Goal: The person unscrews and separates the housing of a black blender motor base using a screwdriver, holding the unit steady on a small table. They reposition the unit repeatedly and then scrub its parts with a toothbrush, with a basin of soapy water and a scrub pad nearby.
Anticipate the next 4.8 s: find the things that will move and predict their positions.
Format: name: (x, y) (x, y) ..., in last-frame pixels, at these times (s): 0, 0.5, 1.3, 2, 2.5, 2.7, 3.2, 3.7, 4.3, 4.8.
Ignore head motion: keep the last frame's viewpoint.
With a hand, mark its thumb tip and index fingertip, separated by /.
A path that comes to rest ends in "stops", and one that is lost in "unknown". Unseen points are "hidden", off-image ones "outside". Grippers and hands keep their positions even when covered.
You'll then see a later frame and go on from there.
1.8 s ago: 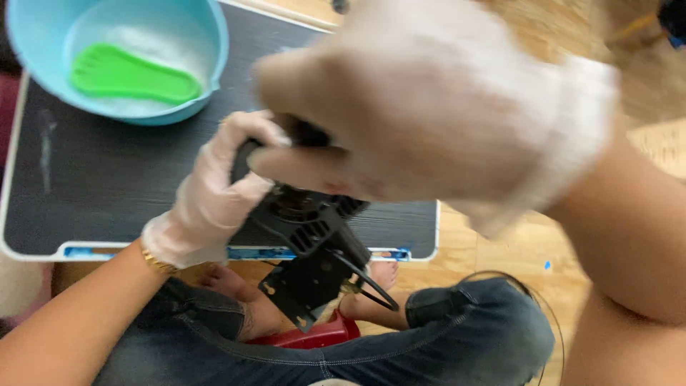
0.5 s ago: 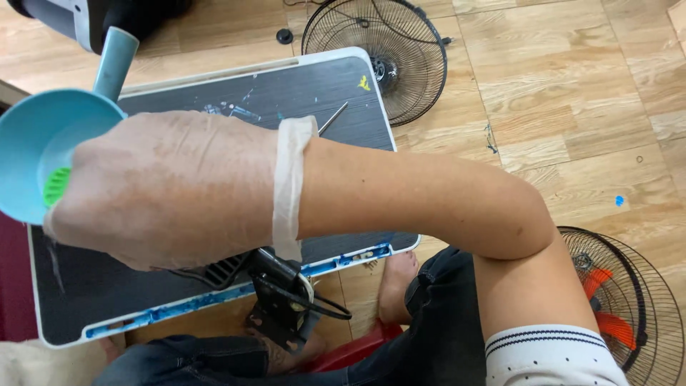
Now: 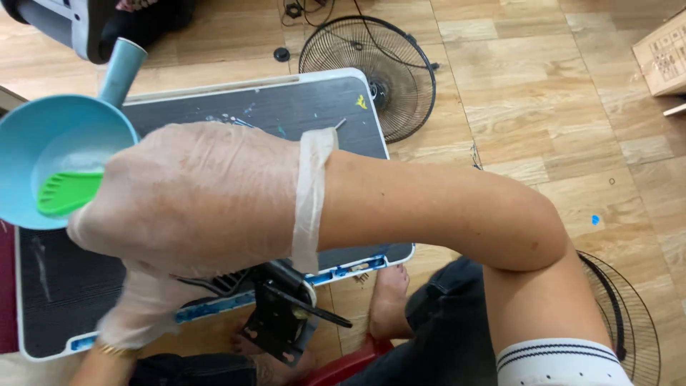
black motor unit with bracket: hidden (252, 272) (225, 271) (229, 248) (274, 234) (288, 230) (278, 235) (230, 239) (228, 221) (236, 219)
screwdriver with dark blue handle: hidden hidden hidden (182, 210) (288, 179) (319, 158) (301, 169) (302, 173) (309, 178) (314, 181)
right hand: (124, 310)/(146, 229) (155, 270)/(192, 215) (160, 283)/(156, 226) (207, 213)/(187, 186) (320, 180)/(311, 164) (352, 171)/(341, 159) (326, 171)/(317, 165) (326, 175)/(313, 165) (332, 177)/(314, 165) (326, 187)/(320, 175)

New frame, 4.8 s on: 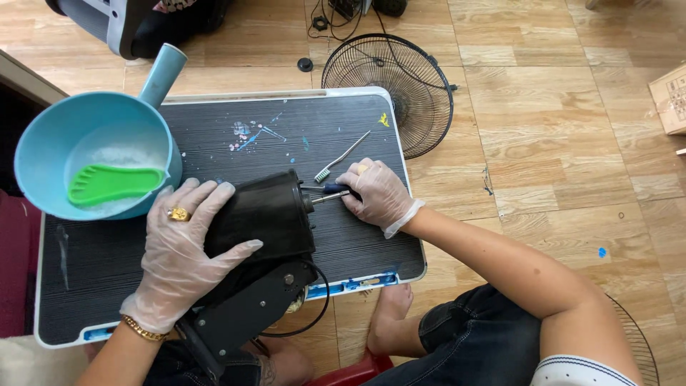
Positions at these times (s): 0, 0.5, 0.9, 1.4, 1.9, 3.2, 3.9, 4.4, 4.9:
screwdriver with dark blue handle: (333, 189) (335, 188) (334, 188) (350, 170) (354, 188) (371, 168) (357, 176) stops
left hand: (257, 243)/(228, 188) (266, 255)/(238, 186) (270, 266)/(247, 194) (280, 297)/(274, 207) (267, 262)/(238, 189) (270, 262)/(252, 187) stops
right hand: (344, 196)/(339, 184) (344, 195)/(340, 184) (337, 197)/(339, 185) (357, 176)/(349, 167) (351, 192)/(343, 182) (353, 178)/(351, 176) (336, 174)/(350, 190) (338, 181)/(351, 191) (339, 189)/(349, 188)

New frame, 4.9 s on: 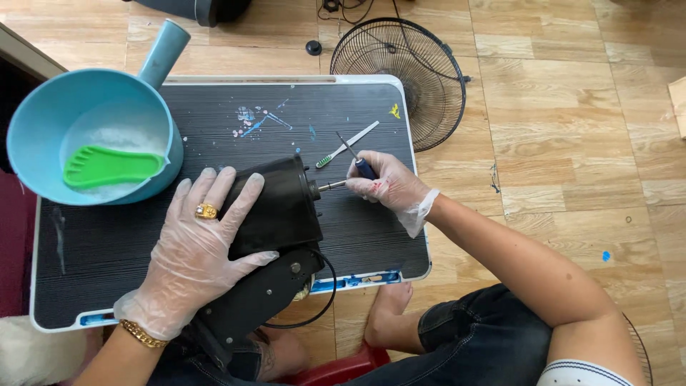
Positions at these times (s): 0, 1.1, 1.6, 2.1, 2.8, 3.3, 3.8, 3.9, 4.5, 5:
right hand: (346, 183)/(356, 182) (347, 167)/(363, 181) (347, 174)/(368, 188) (343, 176)/(364, 190) (351, 184)/(353, 185) (346, 177)/(356, 184) (347, 173)/(359, 187) (347, 173)/(366, 188) (347, 187)/(354, 185) (347, 186)/(350, 186)

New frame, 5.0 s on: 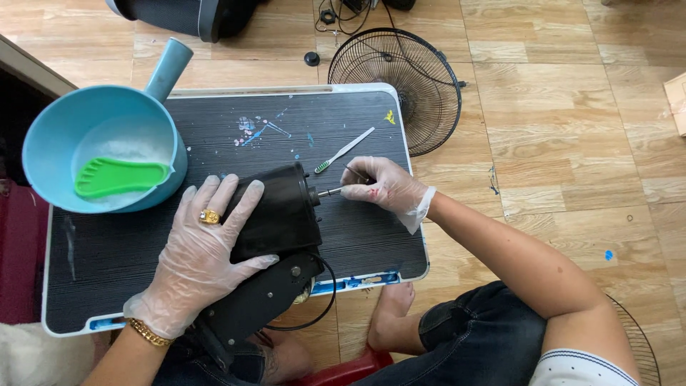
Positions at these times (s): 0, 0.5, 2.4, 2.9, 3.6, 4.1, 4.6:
black motor unit with bracket: (271, 212) (272, 212) (279, 209) (274, 210) (265, 210) (269, 188) (277, 190)
left hand: (272, 260)/(257, 187) (273, 259)/(257, 187) (279, 256)/(263, 184) (273, 258)/(243, 175) (245, 258)/(225, 173) (244, 231)/(228, 147) (271, 270)/(260, 169)
right hand: (343, 190)/(346, 191) (339, 180)/(353, 197) (388, 363)/(350, 359) (342, 184)/(346, 182) (340, 178)/(354, 200) (344, 165)/(353, 189) (351, 164)/(372, 181)

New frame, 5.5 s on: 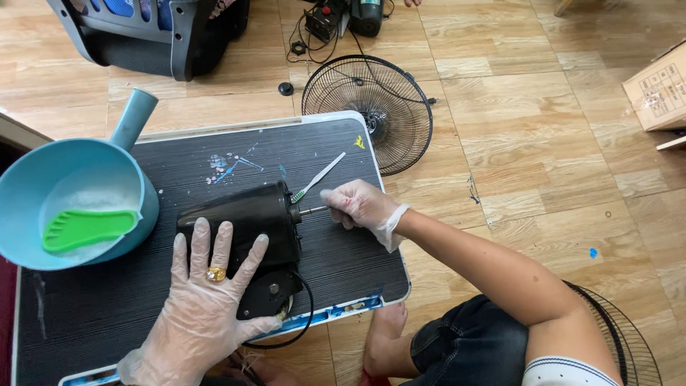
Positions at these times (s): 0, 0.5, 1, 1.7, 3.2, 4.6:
left hand: (277, 325)/(264, 242) (276, 325)/(264, 243) (274, 324)/(263, 243) (274, 323)/(264, 243) (274, 322)/(264, 244) (262, 301)/(242, 233)
right hand: (321, 192)/(341, 211) (321, 202)/(338, 210) (323, 210)/(335, 207) (322, 191)/(343, 212) (321, 197)/(338, 213) (337, 197)/(332, 199)

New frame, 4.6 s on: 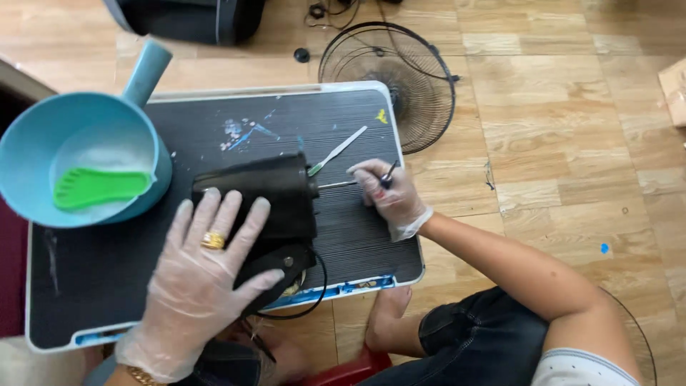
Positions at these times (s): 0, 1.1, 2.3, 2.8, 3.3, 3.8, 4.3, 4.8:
black motor unit with bracket: (259, 202) (252, 204) (257, 204) (259, 203) (261, 203) (255, 202) (259, 202) (264, 179)
screwdriver with dark blue handle: (386, 180) (349, 177) (353, 173) (371, 187) (373, 189) (347, 167) (346, 177) (355, 158)
left hand: (278, 274)/(261, 204) (232, 223)/(192, 159) (247, 247)/(211, 175) (286, 286)/(268, 199) (286, 284)/(271, 202) (272, 320)/(247, 249) (246, 302)/(264, 245) (259, 284)/(266, 226)
right hand: (357, 173)/(351, 174) (347, 185)/(338, 163) (356, 183)/(343, 161) (376, 199)/(365, 180) (375, 200)/(366, 185) (338, 175)/(344, 178) (334, 191)/(350, 194) (339, 173)/(352, 174)

